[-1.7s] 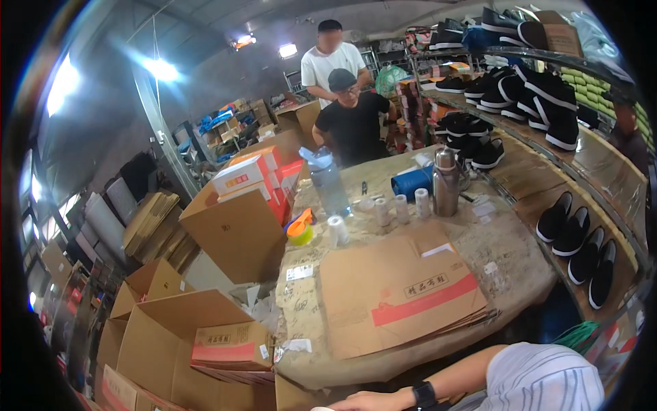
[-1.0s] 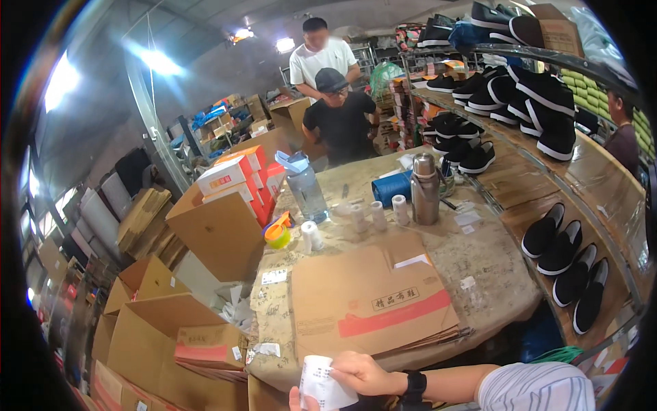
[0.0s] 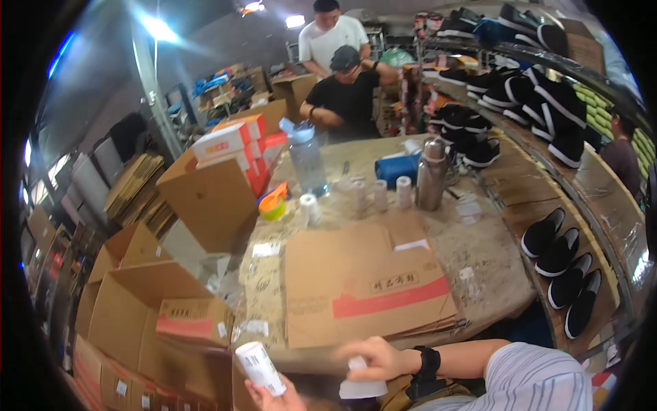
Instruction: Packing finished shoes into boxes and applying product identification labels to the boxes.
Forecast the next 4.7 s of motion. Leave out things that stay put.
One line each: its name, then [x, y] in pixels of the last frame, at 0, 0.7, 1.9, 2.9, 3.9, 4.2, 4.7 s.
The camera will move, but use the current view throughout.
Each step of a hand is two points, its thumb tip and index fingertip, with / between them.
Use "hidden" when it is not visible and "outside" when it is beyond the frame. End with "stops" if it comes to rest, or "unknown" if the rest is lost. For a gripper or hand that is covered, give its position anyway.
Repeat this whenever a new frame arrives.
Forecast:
white label roll: [260, 368] [339, 223] [333, 203] stops
strip of white backing paper: [362, 383] [359, 253] hidden hidden hidden hidden hidden
left hand: [259, 385]/[255, 378] [299, 380]/[285, 364] [279, 386]/[275, 362] outside/[282, 409] outside/[307, 403] stops
right hand: [347, 380]/[336, 363] [343, 226]/[348, 227] [286, 375]/[277, 371] [260, 293]/[246, 270] [301, 288]/[303, 285] stops

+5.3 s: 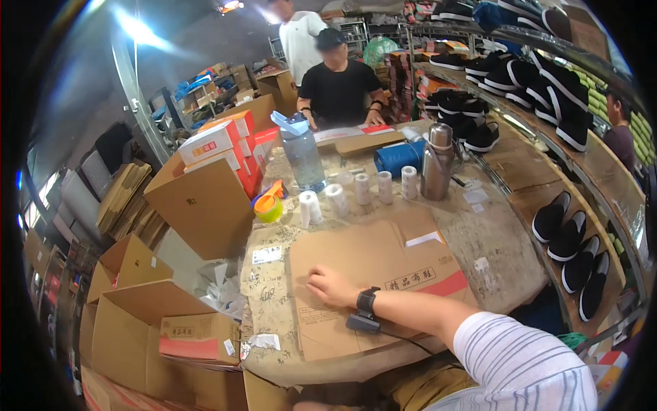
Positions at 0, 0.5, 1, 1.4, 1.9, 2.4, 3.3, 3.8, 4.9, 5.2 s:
white label roll: [362, 189] [362, 189] [345, 251] outside outside outside outside hidden hidden hidden
left hand: outside outside outside/[325, 405] outside outside outside outside outside outside outside
right hand: [310, 287]/[313, 285] [372, 181]/[370, 179] [359, 245]/[354, 236] [327, 407]/[320, 409] outside outside outside/[307, 409] outside outside/[311, 409] outside

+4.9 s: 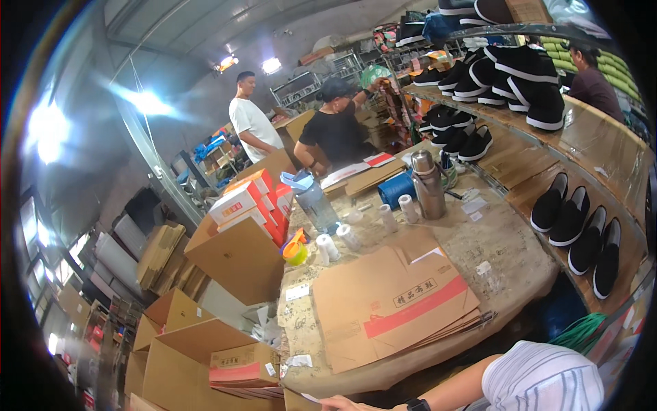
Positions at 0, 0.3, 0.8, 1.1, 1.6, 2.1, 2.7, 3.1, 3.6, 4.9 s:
right hand: outside/[323, 399] outside/[319, 399] outside outside outside outside outside outside [341, 410]/[326, 376] outside

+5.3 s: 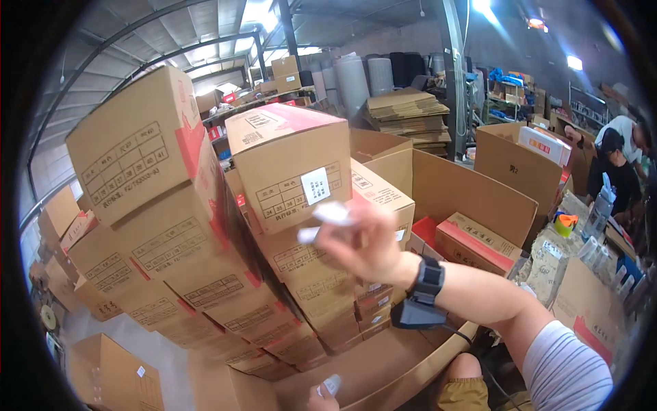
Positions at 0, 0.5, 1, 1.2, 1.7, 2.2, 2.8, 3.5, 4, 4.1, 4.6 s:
white label roll: [328, 387] [332, 385] [366, 378] [380, 374] [388, 365] [397, 364] [375, 365] [325, 389] [328, 391] stops
white printed label sticker: [332, 214] [306, 229] stops
white printed label sticker: [309, 235] [324, 280] [330, 280] stops
white printed label sticker: hidden hidden hidden hidden [420, 301] [424, 308] [422, 304] [337, 296] stops
white printed label sticker: hidden hidden hidden hidden [414, 314] [412, 321] [410, 314] [334, 315] stops
white printed label sticker: hidden hidden hidden hidden hidden hidden [418, 329] [349, 331] [343, 326] stops
left hand: [326, 383]/[321, 382] [334, 388]/[325, 385] [363, 380]/[359, 370] [376, 375]/[372, 364] [387, 376]/[376, 359] [393, 373]/[381, 364] [354, 374]/[350, 369] [321, 391]/[316, 390] [322, 393]/[317, 392] [323, 392]/[318, 390] [315, 390]/[316, 392]
right hand: [329, 228]/[340, 225] [336, 282]/[328, 280] [380, 370]/[378, 362] [396, 369]/[394, 364] [415, 346]/[416, 317] [411, 360]/[419, 320] [409, 351]/[417, 315] [341, 314]/[339, 318] [346, 329]/[360, 322] [356, 332]/[371, 326] [335, 370]/[335, 368]

